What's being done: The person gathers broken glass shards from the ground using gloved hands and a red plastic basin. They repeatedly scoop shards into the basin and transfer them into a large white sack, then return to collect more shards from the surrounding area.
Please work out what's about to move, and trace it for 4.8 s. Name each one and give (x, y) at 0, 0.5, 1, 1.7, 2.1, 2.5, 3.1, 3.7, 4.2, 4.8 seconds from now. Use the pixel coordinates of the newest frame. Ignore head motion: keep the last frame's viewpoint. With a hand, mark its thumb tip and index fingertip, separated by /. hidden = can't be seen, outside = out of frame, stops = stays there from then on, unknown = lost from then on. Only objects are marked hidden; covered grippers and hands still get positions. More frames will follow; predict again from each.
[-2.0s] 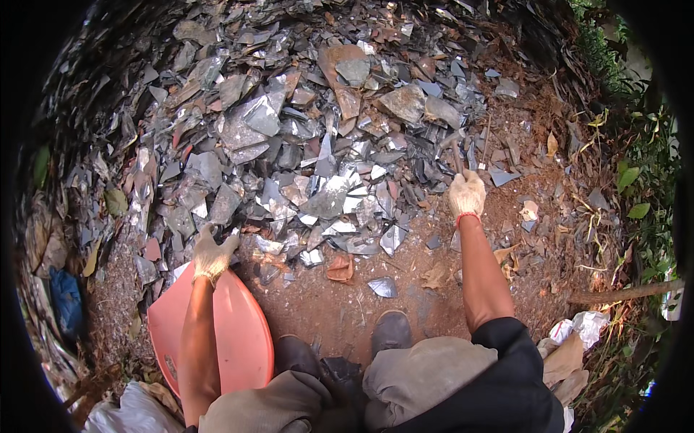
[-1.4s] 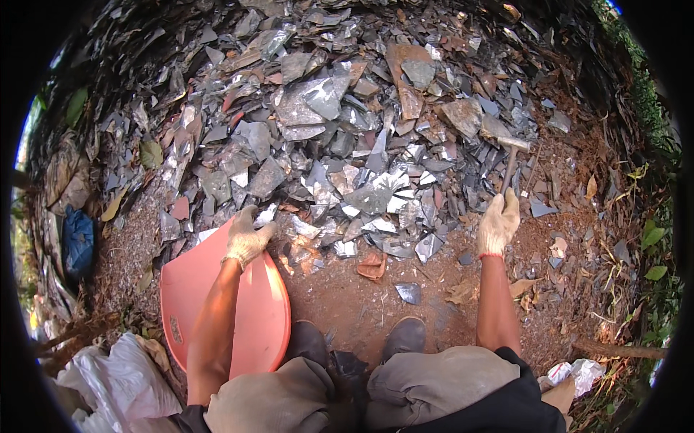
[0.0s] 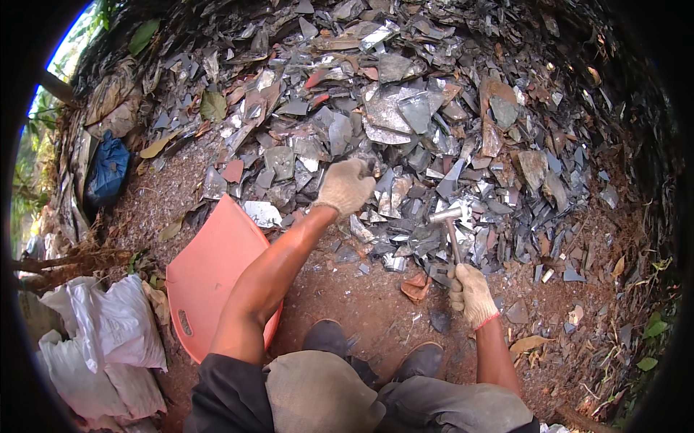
small metal hammer: (452, 238) (445, 220) (442, 234) (439, 247) (441, 244) (479, 242) (419, 218) (477, 228) (460, 212) (448, 239)
greenish square glass shard: (279, 161) (279, 161) (279, 161) (259, 151) (280, 167) (308, 187) (310, 184) hidden hidden hidden
left hand: (372, 183)/(363, 180) (346, 213)/(326, 195) (319, 202)/(302, 160) (285, 170)/(284, 148) (306, 169)/(300, 153) (400, 201)/(407, 173) (310, 195)/(290, 164) (318, 181)/(304, 173) (311, 176)/(307, 179) (334, 194)/(328, 187)
right hand: (460, 266)/(455, 277) (438, 254)/(444, 254) (441, 266)/(442, 271) (437, 278)/(436, 286) (438, 275)/(435, 285) (468, 268)/(462, 280) (428, 246)/(432, 232) (476, 261)/(486, 247) (457, 255)/(469, 236) (453, 273)/(460, 259)

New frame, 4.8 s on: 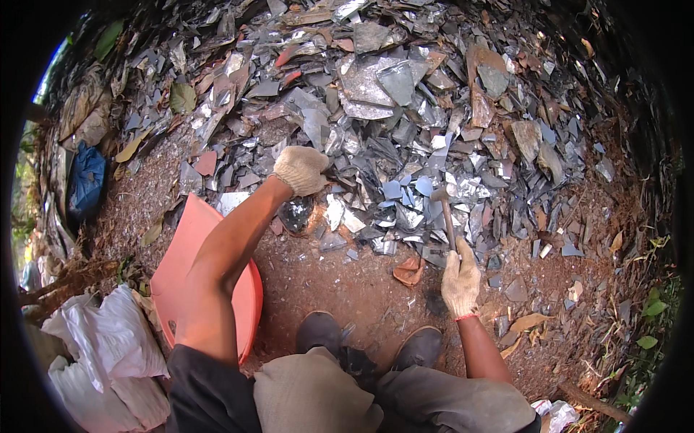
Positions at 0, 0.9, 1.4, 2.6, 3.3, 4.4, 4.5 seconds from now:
small metal hammer: (447, 219) (454, 207) (455, 212) (476, 181) (452, 174) (479, 192) (462, 196)
gray-green glass shard: (397, 82) (397, 82) (397, 82) (393, 245) (382, 184) hidden hidden
left hand: (323, 177)/(317, 169) (297, 226)/(294, 181) (376, 141)/(353, 124) (391, 233)/(382, 236) (359, 167)/(362, 180) (409, 221)/(396, 212) (406, 213)/(394, 207)
right hand: (453, 255)/(461, 239) (458, 243)/(467, 228) (462, 247)/(469, 234) (468, 232)/(477, 215) (458, 203)/(462, 193) (474, 244)/(484, 230) (461, 245)/(470, 230)

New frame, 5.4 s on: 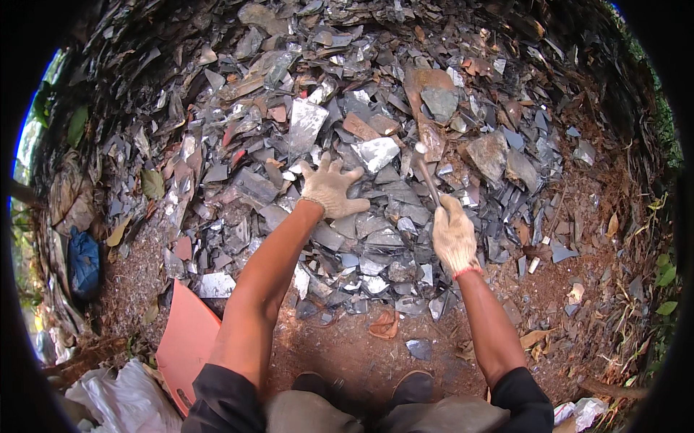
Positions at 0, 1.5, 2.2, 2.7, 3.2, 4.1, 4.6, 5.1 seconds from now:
small metal hammer: (428, 179) (406, 249) (446, 240) (404, 269) (414, 192) (421, 289) (407, 280) (448, 240)
left hand: (367, 208)/(354, 162) (370, 202)/(370, 166) (362, 293)/(368, 253) (353, 277)/(352, 233) (369, 188)/(339, 149) (383, 283)/(377, 243) (335, 198)/(339, 188) (388, 181)/(376, 168)
right hand: (441, 208)/(443, 198) (420, 286)/(423, 271) (452, 293)/(460, 272) (420, 305)/(428, 289) (426, 223)/(432, 214) (429, 326)/(438, 320) (418, 314)/(422, 297) (449, 288)/(459, 268)

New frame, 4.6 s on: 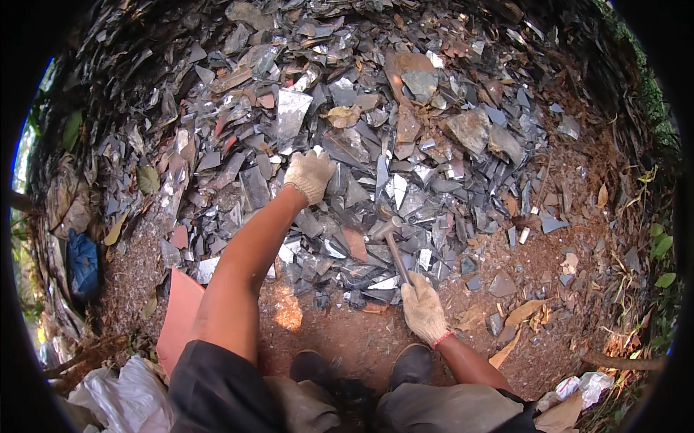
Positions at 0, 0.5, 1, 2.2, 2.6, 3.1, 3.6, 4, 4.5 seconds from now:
small metal hammer: (395, 253) (431, 210) (439, 242) (452, 249) (452, 255) (462, 215) (397, 241) (429, 262) (439, 275)
left hand: (320, 181)/(324, 171) (369, 158)/(357, 148) (346, 146)/(327, 149) (359, 162)/(359, 153) (349, 128)/(345, 112) (345, 179)/(344, 174) (343, 220)/(339, 222) (375, 176)/(362, 166) (387, 145)/(374, 127)
right hand: (408, 286)/(411, 270) (436, 255)/(444, 237) (443, 289)/(454, 266) (456, 288)/(465, 272) (455, 293)/(463, 279) (464, 267)/(474, 249) (413, 278)/(417, 261) (438, 304)/(449, 286) (443, 313)/(450, 299)

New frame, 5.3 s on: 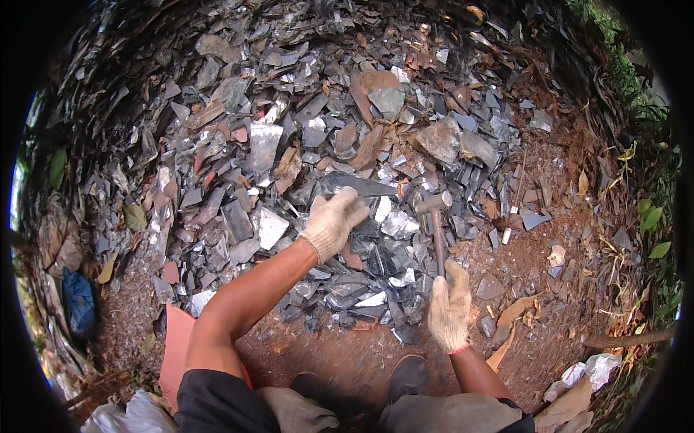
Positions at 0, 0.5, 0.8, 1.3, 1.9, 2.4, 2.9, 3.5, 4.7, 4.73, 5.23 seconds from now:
small metal hammer: (438, 231) (387, 229) (371, 172) (387, 180) (486, 138) (440, 169) (441, 206) (431, 199) (424, 180) (425, 177) (496, 189)
white tapered mirror shard: (264, 146) (264, 146) (263, 138) (266, 146) (376, 225) (376, 225) (376, 225) hidden hidden hidden hidden
left hand: (352, 190)/(350, 193) (275, 162)/(244, 160) (277, 152)/(244, 158) (295, 163)/(293, 168) (354, 269)/(347, 210) (357, 275)/(346, 219) (342, 289)/(339, 236) (353, 271)/(340, 226) (344, 398)/(364, 380) (343, 397)/(361, 380) (343, 392)/(351, 385)
right hand: (441, 282)/(450, 264) (404, 266)/(408, 247) (397, 217)/(397, 196) (408, 207)/(410, 196) (481, 160)/(483, 159) (443, 190)/(445, 186) (441, 254)/(449, 241) (438, 246)/(441, 231) (437, 201)/(440, 196) (441, 199)/(444, 195) (485, 208)/(489, 206)

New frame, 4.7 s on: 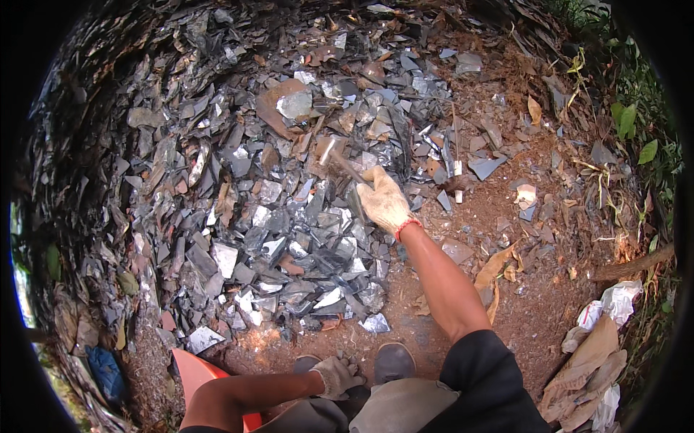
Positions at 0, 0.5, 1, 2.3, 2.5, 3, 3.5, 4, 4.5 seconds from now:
small metal hammer: (346, 167) (431, 151) (443, 191) (274, 81) (268, 93) (355, 115) (305, 102) (325, 89) (393, 136)
red plastic basin: (208, 392) (208, 392) (208, 392) (208, 392) (208, 392) (208, 392) (208, 392) (221, 405) (222, 408)
left hand: (342, 396)/(357, 376) (341, 391)/(348, 383) (310, 317)/(299, 308) (254, 304)/(227, 290) (223, 314)/(202, 314) (215, 270)/(203, 274) (253, 270)/(245, 256) (211, 426)/outside outside
right hand: (367, 182)/(373, 176) (425, 174)/(431, 171) (440, 218)/(440, 214) (282, 95)/(290, 95) (279, 99)/(281, 94) (364, 129)/(366, 115) (318, 119)/(320, 108) (339, 107)/(340, 97) (402, 154)/(403, 158)

